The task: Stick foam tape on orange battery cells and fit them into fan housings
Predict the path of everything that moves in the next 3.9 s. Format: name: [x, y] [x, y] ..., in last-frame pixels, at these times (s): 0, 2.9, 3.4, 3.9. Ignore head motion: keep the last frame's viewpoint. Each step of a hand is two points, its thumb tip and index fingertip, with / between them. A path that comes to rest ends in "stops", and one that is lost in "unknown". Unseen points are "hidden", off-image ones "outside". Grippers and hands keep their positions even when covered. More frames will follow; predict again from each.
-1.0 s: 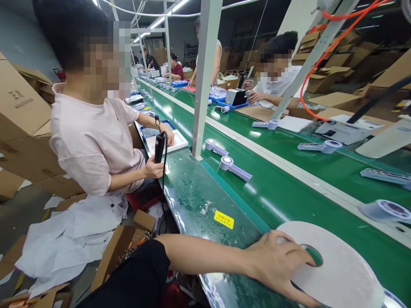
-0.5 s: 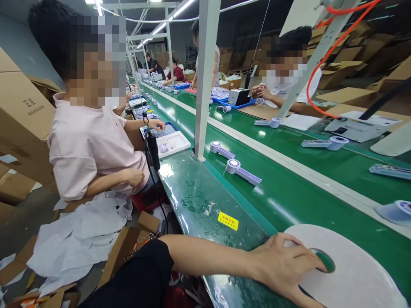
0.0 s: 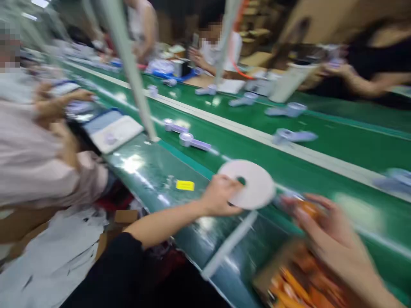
white foam tape roll: [247, 184] [266, 205] [264, 207] [235, 224]
orange battery cell: [307, 210] hidden hidden [351, 242]
left hand: [243, 212]/[244, 190] [261, 241]/[250, 201] [270, 245]/[256, 209] [242, 258]/[234, 226]

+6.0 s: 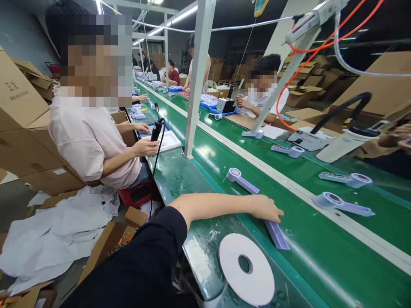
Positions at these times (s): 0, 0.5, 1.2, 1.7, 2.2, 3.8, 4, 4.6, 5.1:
white foam tape roll: [246, 268] [246, 268] [246, 268] [246, 268] [243, 257] [242, 284] [248, 304] [224, 261] [224, 266]
orange battery cell: hidden hidden [303, 244] [347, 286] outside stops
lavender fan housing: [275, 229] [281, 236] [293, 239] [294, 237] outside stops
lavender fan housing: [241, 180] [241, 180] [241, 180] [241, 180] [241, 180] [241, 180] [241, 180] [241, 180] [299, 228]
left hand: [267, 213]/[273, 223] [270, 224]/[273, 229] [293, 229]/[289, 226] [305, 238]/[304, 238] [211, 276]/[231, 266] [214, 284]/[242, 294] [220, 295]/outside [204, 277]/[225, 271] [290, 229]/[294, 227]

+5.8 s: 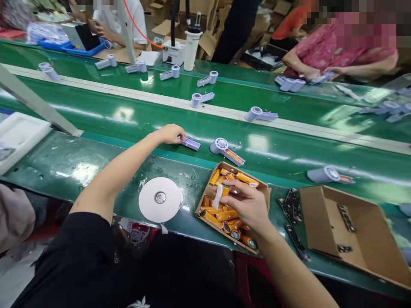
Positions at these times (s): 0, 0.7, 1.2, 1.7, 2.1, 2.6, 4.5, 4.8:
orange battery cell: [218, 193] [211, 197] [208, 192] [206, 195] [207, 197] [208, 196] [265, 210] [273, 212]
lavender fan housing: [186, 141] [189, 142] [195, 146] [201, 149] [204, 150] [211, 156] [167, 192] [232, 222]
left hand: [176, 142]/[182, 142] [192, 134]/[191, 138] [201, 136]/[194, 137] [201, 138]/[199, 139] [205, 139]/[201, 141] [211, 144]/[209, 146] [178, 208]/[186, 209] [282, 269]/[278, 262]
right hand: [216, 198]/[218, 184] [208, 201]/[207, 191] [208, 205]/[204, 192] [214, 218]/[202, 200] [214, 222]/[203, 203] [210, 219]/[201, 204] [257, 213]/[270, 217] outside/[351, 278]

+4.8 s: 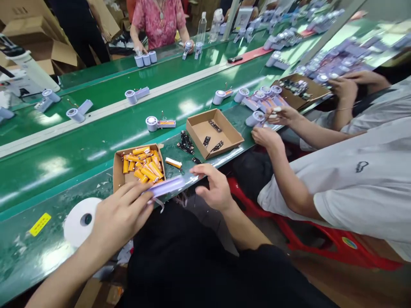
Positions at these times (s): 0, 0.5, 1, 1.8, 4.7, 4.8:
lavender fan housing: [159, 189] [245, 171] [246, 184] [251, 136] [171, 254] [165, 256]
left hand: [150, 199]/[153, 196] [230, 175]/[226, 175] [257, 187]/[245, 185] [242, 141]/[241, 142] [175, 251]/[179, 245] [169, 254]/[174, 250]
right hand: [188, 193]/[187, 170] [239, 180]/[237, 176] [232, 186]/[228, 191] [245, 144]/[238, 142] [221, 166]/[222, 174] [196, 203]/[194, 200]

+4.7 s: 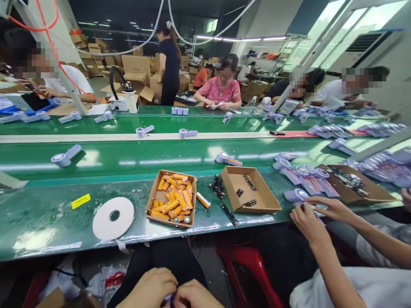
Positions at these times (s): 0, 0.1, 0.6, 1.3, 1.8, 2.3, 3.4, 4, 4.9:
lavender fan housing: [170, 300] [162, 298] [162, 291] [161, 301] [165, 290] [170, 282] [178, 292] [210, 291] [207, 273]
left hand: [169, 304]/[175, 297] [163, 302]/[170, 300] [162, 286]/[165, 293] [163, 290]/[163, 296] [162, 273]/[163, 272] [168, 274]/[169, 264] [169, 270]/[168, 266] [204, 272]/[196, 276] [210, 260]/[197, 262]
right hand: [256, 225]/[255, 235] [218, 252]/[215, 248] [173, 289]/[169, 301] [164, 298]/[165, 300] [170, 270]/[167, 274] [181, 258]/[180, 267] [182, 250]/[183, 263] [197, 258]/[200, 264] [200, 260]/[196, 253]

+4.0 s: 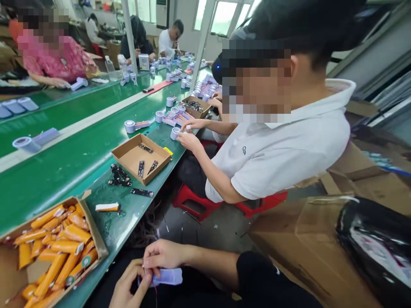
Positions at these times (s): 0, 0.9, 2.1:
lavender fan housing: [162, 276] [153, 266] [152, 258]
left hand: [147, 274]/[147, 282] [145, 259]/[141, 269] [138, 254]/[142, 248]
right hand: [137, 269]/[144, 268] [141, 265]/[136, 263] [145, 253]/[144, 252]

